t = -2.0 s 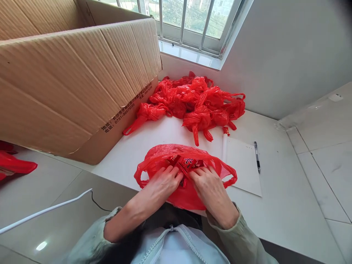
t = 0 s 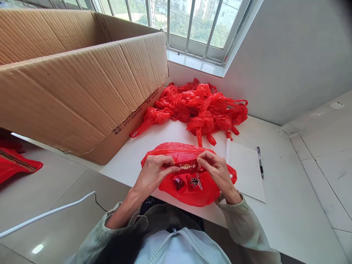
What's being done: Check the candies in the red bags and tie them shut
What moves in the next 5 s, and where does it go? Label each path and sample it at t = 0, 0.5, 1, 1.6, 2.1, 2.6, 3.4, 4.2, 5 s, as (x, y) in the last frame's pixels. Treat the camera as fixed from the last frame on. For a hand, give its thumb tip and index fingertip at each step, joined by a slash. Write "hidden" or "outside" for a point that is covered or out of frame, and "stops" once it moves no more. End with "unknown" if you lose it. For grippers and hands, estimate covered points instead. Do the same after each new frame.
red candy with gold lettering: (186, 166) (183, 165) (183, 177) hidden hidden hidden hidden hidden (184, 168)
red candy with black label: (194, 182) (194, 182) (194, 182) (195, 175) (192, 175) (186, 161) (196, 164) hidden (199, 164)
red candy with round white label: hidden hidden hidden hidden hidden (194, 167) (208, 163) (202, 171) (198, 176)
left hand: (180, 165)/(172, 173) (182, 168)/(173, 173) (174, 174)/(187, 163) (191, 175)/(192, 166) (192, 175)/(184, 179) (184, 164)/(178, 167) (193, 164)/(194, 162) (203, 172)/(196, 177) (159, 168)/(155, 163)
right hand: (198, 158)/(198, 164) (196, 158)/(195, 164) (196, 174)/(195, 167) (201, 169)/(193, 164) (197, 168)/(195, 167) (199, 163)/(195, 166) (214, 167)/(204, 164) (207, 169)/(201, 167) (228, 173)/(224, 160)

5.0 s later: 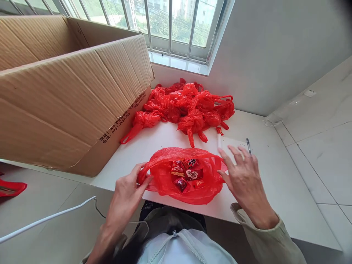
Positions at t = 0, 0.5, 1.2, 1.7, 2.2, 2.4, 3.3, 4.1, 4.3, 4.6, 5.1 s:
red plastic bag of candies: (184, 177) (188, 168) (195, 172) (192, 184) (180, 184) (178, 189) (186, 191) (185, 180) (183, 180) (176, 178) (170, 180)
left hand: (153, 173)/(149, 168) (125, 115)/(125, 116) (182, 189)/(185, 134) (205, 151)/(203, 167) unknown
right hand: (221, 168)/(216, 156) (275, 120)/(276, 110) (258, 157)/(242, 144) (210, 150)/(197, 139) (207, 163)/(206, 168) (205, 182)/(199, 184) (192, 167)/(191, 170) (209, 154)/(210, 168) (202, 152)/(208, 163) (194, 157)/(195, 170) (185, 192)/(182, 181)

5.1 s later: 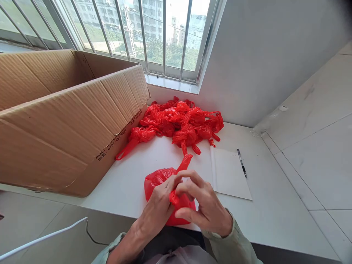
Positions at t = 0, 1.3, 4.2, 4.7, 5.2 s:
red plastic bag of candies: (167, 195) (170, 197) (81, 133) hidden hidden
red plastic bag of candies: (142, 134) (142, 134) (142, 134) (137, 137) (163, 172)
left hand: (183, 191)/(184, 193) (174, 193)/(176, 202) unknown
right hand: (180, 206)/(177, 196) (177, 183)/(169, 181) (12, 104)/(36, 113) (139, 133)/(135, 123) (173, 168)/(161, 164)

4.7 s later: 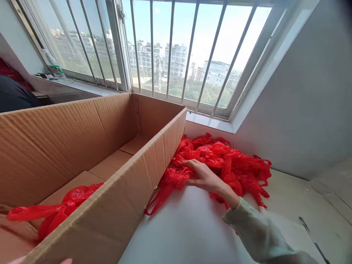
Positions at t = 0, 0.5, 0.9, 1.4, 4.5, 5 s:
red plastic bag of candies: (176, 177) (209, 241) outside outside outside outside
right hand: (186, 179)/(182, 165) (236, 249)/(219, 239) outside outside outside outside

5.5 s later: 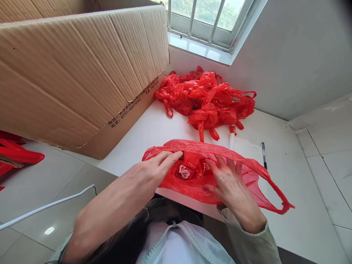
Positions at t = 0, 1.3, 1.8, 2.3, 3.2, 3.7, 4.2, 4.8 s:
red plastic bag of candies: (198, 172) (190, 177) (198, 175) (201, 176) (210, 174) (208, 178) (194, 173) (195, 180)
small red and gold candy: hidden hidden hidden (236, 128) (229, 131) stops
left hand: (158, 177)/(183, 158) (152, 182)/(161, 154) (168, 174)/(170, 150) (165, 176)/(170, 155) (145, 124)/(146, 111) (134, 204)/(117, 113) (172, 150)/(179, 140) (198, 150)/(187, 163)
right hand: (210, 180)/(206, 161) (211, 173)/(204, 163) unknown

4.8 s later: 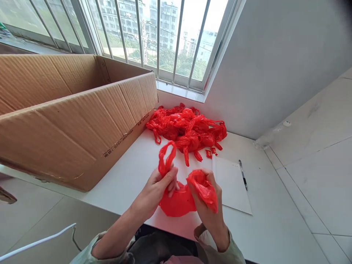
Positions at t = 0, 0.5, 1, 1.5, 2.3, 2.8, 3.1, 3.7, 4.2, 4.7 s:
red plastic bag of candies: (180, 198) (177, 209) (182, 206) (184, 198) (173, 210) (173, 201) (175, 207) (178, 209) (175, 212) (172, 205)
right hand: (193, 185)/(195, 182) (186, 189)/(177, 183) (193, 170)/(194, 170) (198, 209)/(186, 183) (194, 185)/(190, 193) (204, 188)/(205, 200) (194, 177)/(198, 190) (188, 193)/(189, 207) (178, 198)/(175, 191) (182, 221)/(179, 226)

